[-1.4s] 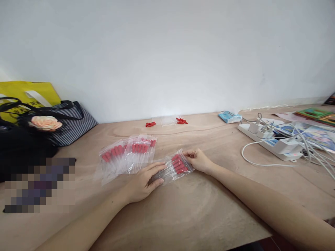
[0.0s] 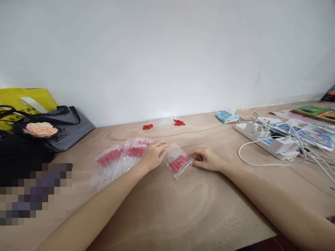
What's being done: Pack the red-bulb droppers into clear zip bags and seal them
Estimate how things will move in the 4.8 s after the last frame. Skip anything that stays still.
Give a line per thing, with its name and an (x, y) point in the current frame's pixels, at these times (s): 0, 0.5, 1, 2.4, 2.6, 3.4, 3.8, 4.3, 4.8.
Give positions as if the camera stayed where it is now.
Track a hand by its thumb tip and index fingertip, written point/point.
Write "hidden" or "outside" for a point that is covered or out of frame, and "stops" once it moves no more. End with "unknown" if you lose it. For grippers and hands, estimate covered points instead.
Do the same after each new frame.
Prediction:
clear zip bag of droppers: (177, 160) (174, 153) (175, 147) (173, 147) (175, 147) (191, 140) (195, 141) stops
clear zip bag of droppers: (134, 155) (134, 155) (134, 155) (134, 155) (134, 155) (133, 159) (132, 159) (165, 141) (172, 150)
left hand: (167, 152)/(171, 149) (165, 165)/(168, 166) (165, 159)/(164, 161) (167, 159)/(166, 161) (167, 160)/(165, 162) (137, 150)/(128, 141) (137, 145)/(131, 137) (163, 136)/(158, 130) (162, 158)/(165, 159)
right hand: (192, 163)/(187, 158) (189, 162)/(190, 165) (186, 156)/(189, 159) (185, 152)/(186, 154) (188, 153)/(191, 154) (191, 155)/(187, 147) (189, 149)/(189, 141) (173, 142)/(173, 131) (186, 157)/(182, 158)

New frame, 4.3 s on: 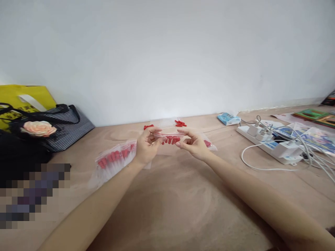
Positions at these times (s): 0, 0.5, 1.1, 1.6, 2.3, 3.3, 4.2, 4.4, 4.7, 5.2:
clear zip bag of droppers: (169, 143) (174, 152) (173, 150) (172, 151) (173, 152) (170, 152) (190, 139) (198, 141) stops
clear zip bag of droppers: (146, 155) (146, 155) (146, 155) (146, 155) (146, 155) (146, 155) (143, 155) (145, 154) (159, 155) (173, 161)
left hand: (167, 137)/(161, 131) (164, 160)/(167, 161) (165, 161)/(167, 163) (174, 162)/(176, 161) (169, 160)/(171, 161) (169, 161)/(172, 160) (157, 154)/(153, 147) (158, 156)/(154, 147) (164, 163)/(168, 153) (168, 165)/(172, 160)
right hand: (177, 144)/(176, 132) (188, 159)/(184, 160) (188, 157)/(187, 159) (181, 161)/(181, 163) (182, 161)/(181, 163) (181, 157)/(178, 160) (202, 141)/(203, 143) (208, 141)/(209, 143) (204, 144)/(205, 141) (188, 160)/(180, 157)

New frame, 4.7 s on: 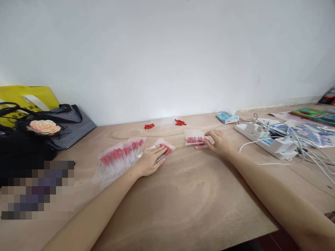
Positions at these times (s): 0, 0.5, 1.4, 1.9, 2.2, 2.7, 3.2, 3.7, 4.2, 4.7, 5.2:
clear zip bag of droppers: (160, 150) (173, 155) (172, 150) (172, 150) (173, 150) (173, 151) (174, 148) (173, 149) (171, 149) (171, 149) (169, 147)
left hand: (165, 159)/(169, 150) (169, 161)/(172, 157) (166, 161)/(166, 164) (167, 161)/(168, 164) (167, 162)/(167, 162) (168, 167)/(167, 163) (166, 161)/(168, 160) (165, 160)/(169, 162) (166, 159)/(168, 160) (166, 159)/(169, 160) (160, 157)/(164, 157)
right hand: (203, 142)/(204, 139) (187, 156)/(180, 154) (175, 160)/(177, 154) (170, 159)/(175, 153) (182, 165)/(180, 154) (186, 157)/(185, 159) (185, 154)/(185, 156) (187, 156)/(187, 159) (173, 159)/(173, 160) (172, 158)/(173, 159) (187, 150)/(185, 151)

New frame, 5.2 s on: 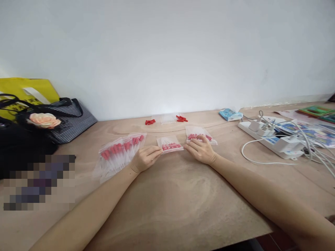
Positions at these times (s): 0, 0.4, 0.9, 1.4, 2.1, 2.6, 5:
clear zip bag of droppers: (169, 144) (169, 143) (167, 145) (167, 144) (176, 143) (174, 146) (198, 135)
left hand: (160, 154)/(164, 153) (164, 153)/(167, 153) (170, 156)/(172, 156) (166, 154)/(168, 154) (155, 150)/(158, 151) (157, 152)/(159, 151) (137, 124)/(137, 128)
right hand: (188, 147)/(185, 148) (182, 149)/(182, 150) (174, 153)/(176, 155) (179, 150)/(179, 152) (191, 145)/(189, 146) (181, 151)/(184, 151) (171, 160)/(173, 140)

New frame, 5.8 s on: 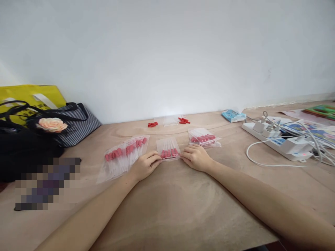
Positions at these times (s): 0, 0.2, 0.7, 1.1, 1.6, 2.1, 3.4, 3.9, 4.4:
clear zip bag of droppers: (168, 149) (169, 148) (170, 148) (170, 148) (169, 149) (172, 148) (209, 136) stops
clear zip bag of droppers: (109, 165) (109, 165) (109, 165) (109, 165) (109, 165) (109, 165) (107, 162) (107, 162) (104, 159)
left hand: (161, 160)/(163, 161) (161, 159)/(163, 161) (169, 157)/(171, 157) (174, 158)/(174, 160) (172, 159)/(171, 160) (162, 158)/(163, 159) (133, 144)/(131, 145) (124, 150)/(109, 147) (117, 150)/(111, 150)
right hand: (181, 157)/(182, 158) (181, 156)/(183, 158) (180, 156)/(182, 158) (177, 158)/(179, 158) (180, 156)/(180, 159) (186, 154)/(185, 157) (212, 137)/(215, 136) (205, 140)/(207, 141) (189, 157)/(191, 159)

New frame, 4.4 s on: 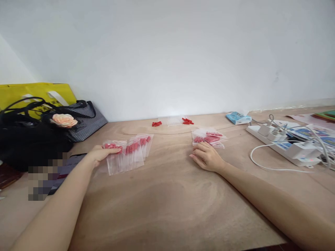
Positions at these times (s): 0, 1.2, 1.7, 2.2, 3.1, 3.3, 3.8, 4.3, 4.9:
clear zip bag of droppers: (110, 154) (169, 150) (169, 151) (170, 151) (170, 151) (169, 151) (169, 151) (171, 149) (172, 146)
left hand: (122, 147)/(116, 147) (166, 162)/(170, 159) (166, 166)/(169, 158) (165, 161)/(166, 163) (166, 159)/(165, 162) (165, 158)/(164, 161) (165, 159)/(169, 156) (162, 163)/(168, 156) (167, 160)/(168, 154)
right hand: (192, 157)/(194, 159) (180, 157)/(175, 154) (177, 165)/(173, 160) (172, 162)/(173, 160) (172, 158)/(175, 160) (174, 159)/(172, 157) (178, 159)/(173, 156) (182, 164)/(180, 158) (184, 153)/(184, 155)

